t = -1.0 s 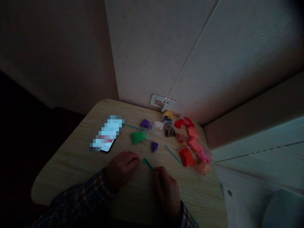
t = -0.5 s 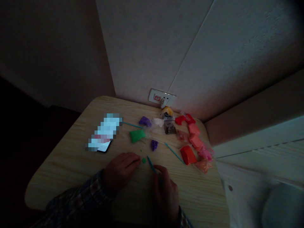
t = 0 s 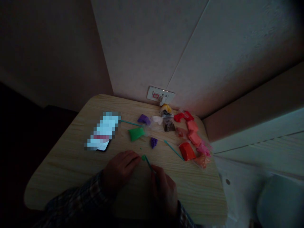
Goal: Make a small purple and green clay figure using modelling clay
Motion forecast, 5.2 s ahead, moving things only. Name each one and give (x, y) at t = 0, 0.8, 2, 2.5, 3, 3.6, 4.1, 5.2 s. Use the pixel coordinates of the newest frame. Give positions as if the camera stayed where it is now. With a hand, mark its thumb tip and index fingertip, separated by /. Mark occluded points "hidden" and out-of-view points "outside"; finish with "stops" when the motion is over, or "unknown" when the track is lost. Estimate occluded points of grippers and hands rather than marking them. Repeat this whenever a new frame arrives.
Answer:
teal plastic clay knife: (151, 168) (151, 169) (153, 166) (153, 166) (152, 166) (152, 166) (155, 164) (162, 166)
left hand: (135, 163)/(141, 159) (138, 167)/(144, 163) (139, 165)/(144, 161) (139, 165)/(144, 161) (140, 166)/(145, 161) (139, 165)/(144, 162) (137, 165)/(142, 164) (145, 162)/(147, 159)
right hand: (155, 173)/(150, 168) (154, 173)/(148, 169) (158, 171)/(153, 169) (158, 171)/(153, 169) (157, 170)/(153, 170) (156, 170)/(152, 172) (159, 169)/(155, 168) (165, 169)/(162, 168)

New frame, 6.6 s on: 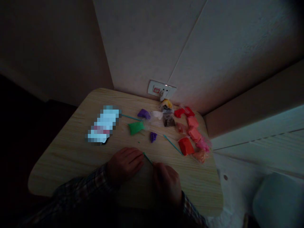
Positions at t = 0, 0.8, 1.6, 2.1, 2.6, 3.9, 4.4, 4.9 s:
teal plastic clay knife: (152, 163) (155, 161) (155, 162) (154, 162) (153, 161) (166, 157) stops
left hand: (143, 160)/(145, 158) (146, 155)/(145, 152) (147, 158)/(147, 154) (146, 156)/(146, 153) (145, 154)/(146, 152) (155, 157)/(154, 161) (141, 138)/(141, 141) (140, 142)/(137, 145)
right hand: (157, 169)/(152, 169) (160, 166)/(155, 166) (159, 167)/(155, 166) (158, 166)/(154, 167) (157, 166)/(152, 167) (168, 160)/(166, 158) stops

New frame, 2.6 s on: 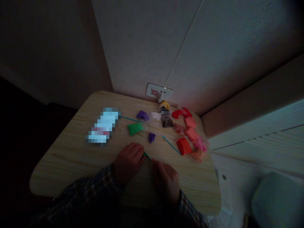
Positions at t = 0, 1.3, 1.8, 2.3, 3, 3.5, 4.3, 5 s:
teal plastic clay knife: (152, 161) (164, 157) (165, 157) (165, 157) (164, 157) (164, 157) (159, 159) (155, 161)
left hand: (145, 154)/(145, 152) (154, 157)/(154, 161) (140, 139)/(140, 142) (139, 143)/(136, 146) (141, 141)/(143, 141) (136, 140)/(138, 136) (136, 146)/(140, 146) (139, 155)/(143, 154)
right hand: (156, 166)/(151, 167) (166, 160)/(164, 158) (167, 160)/(164, 158) (166, 159)/(164, 158) (166, 160)/(164, 159) (166, 160)/(164, 159) (162, 161)/(159, 159) (158, 164)/(155, 161)

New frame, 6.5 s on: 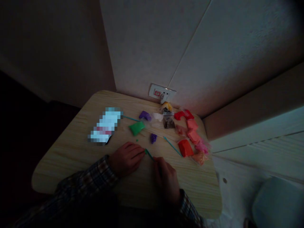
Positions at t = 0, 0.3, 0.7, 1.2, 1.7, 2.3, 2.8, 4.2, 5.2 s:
teal plastic clay knife: (152, 158) (153, 159) (156, 159) (152, 159) (157, 158) (152, 162) (161, 158) stops
tiny green clay scrap: (137, 141) (137, 141) (137, 141) (137, 141) (137, 141) (137, 141) hidden hidden (144, 141)
left hand: (142, 159)/(146, 155) (142, 159)/(147, 154) (141, 158)/(147, 154) (142, 158)/(147, 155) (140, 158)/(147, 155) (144, 152)/(146, 151) (138, 140)/(139, 142) (151, 149)/(150, 152) (145, 138)/(143, 138)
right hand: (157, 163)/(153, 163) (156, 164)/(152, 165) (158, 163)/(154, 164) (156, 163)/(151, 162) (159, 161)/(156, 160) (156, 167)/(150, 163) (164, 163)/(160, 158) stops

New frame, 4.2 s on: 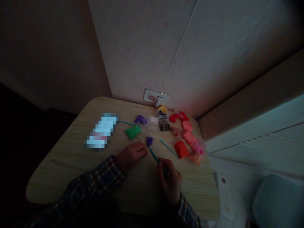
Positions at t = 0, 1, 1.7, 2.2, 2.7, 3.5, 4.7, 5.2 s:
tiny green clay scrap: hidden (140, 145) (137, 141) (136, 142) (137, 143) hidden hidden (132, 143)
left hand: (147, 153)/(147, 156) (141, 142)/(139, 142) (138, 141)/(136, 140) (136, 140)/(135, 142) (137, 142)/(135, 142) (137, 145)/(138, 147) (134, 146)/(137, 145) (130, 141)/(133, 140)

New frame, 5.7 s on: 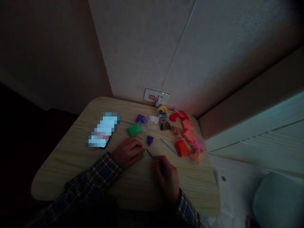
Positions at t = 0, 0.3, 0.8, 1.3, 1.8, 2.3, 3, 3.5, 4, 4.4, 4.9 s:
left hand: (142, 155)/(144, 151) (142, 155)/(143, 153) (142, 153)/(142, 155) (143, 151)/(144, 151) (137, 148)/(138, 149) (138, 145)/(137, 147) (148, 153)/(150, 155) (134, 142)/(137, 143) (140, 153)/(139, 150) (140, 155)/(140, 155) (142, 158)/(145, 158)

